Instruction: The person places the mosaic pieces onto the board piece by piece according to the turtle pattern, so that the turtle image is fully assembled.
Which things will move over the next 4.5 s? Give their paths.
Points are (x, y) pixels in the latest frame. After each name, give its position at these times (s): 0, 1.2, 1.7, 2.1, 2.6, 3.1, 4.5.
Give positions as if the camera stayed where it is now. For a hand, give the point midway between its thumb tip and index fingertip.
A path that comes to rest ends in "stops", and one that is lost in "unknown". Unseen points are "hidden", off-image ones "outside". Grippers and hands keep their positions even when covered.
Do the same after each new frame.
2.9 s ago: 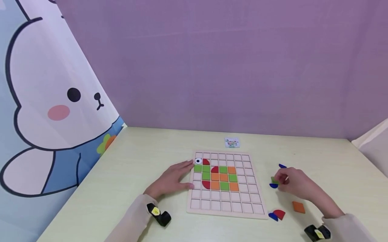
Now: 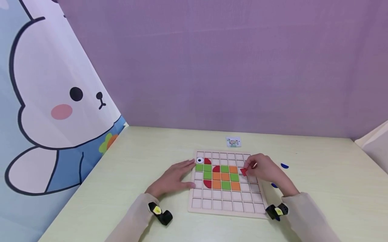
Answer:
orange square tile: hidden hidden hidden hidden (301, 206) (301, 206) (280, 192)
right hand: (244, 172) (242, 170) (244, 170) (255, 172) (273, 179) (290, 194) (279, 192)

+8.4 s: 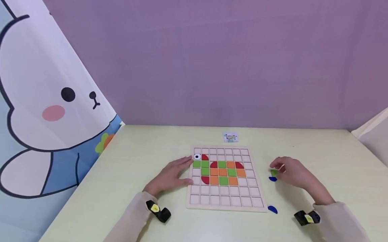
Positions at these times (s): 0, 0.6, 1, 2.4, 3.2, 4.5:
green square tile: (274, 173) (275, 175) (274, 176) (251, 178) (243, 182) (243, 181)
right hand: (273, 173) (275, 178) (274, 178) (248, 178) (242, 181) (267, 183)

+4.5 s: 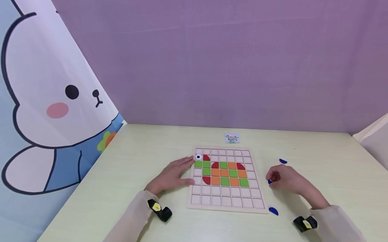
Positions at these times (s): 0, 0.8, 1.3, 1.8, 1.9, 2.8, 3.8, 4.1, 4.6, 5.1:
blue semicircle tile: (270, 182) (264, 177) (252, 175) stops
blue semicircle tile: (273, 211) (273, 211) (273, 211) (273, 211) (273, 211) (273, 211) (273, 206) (265, 198) (248, 192) (245, 193)
right hand: (268, 185) (262, 177) (251, 174) (251, 173) (251, 174) (272, 194) (274, 211) (265, 201) (248, 194) (244, 193)

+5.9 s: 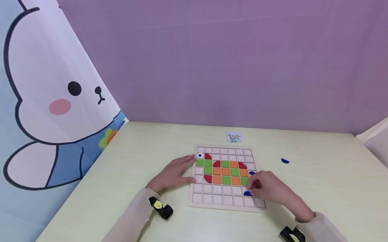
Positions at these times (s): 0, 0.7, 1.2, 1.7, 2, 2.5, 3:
blue semicircle tile: (285, 161) (285, 161) (285, 161) (284, 161) (279, 164) (280, 168) (272, 169)
right hand: (248, 193) (273, 181) (285, 167) (284, 165) (280, 167) (281, 168) (272, 170)

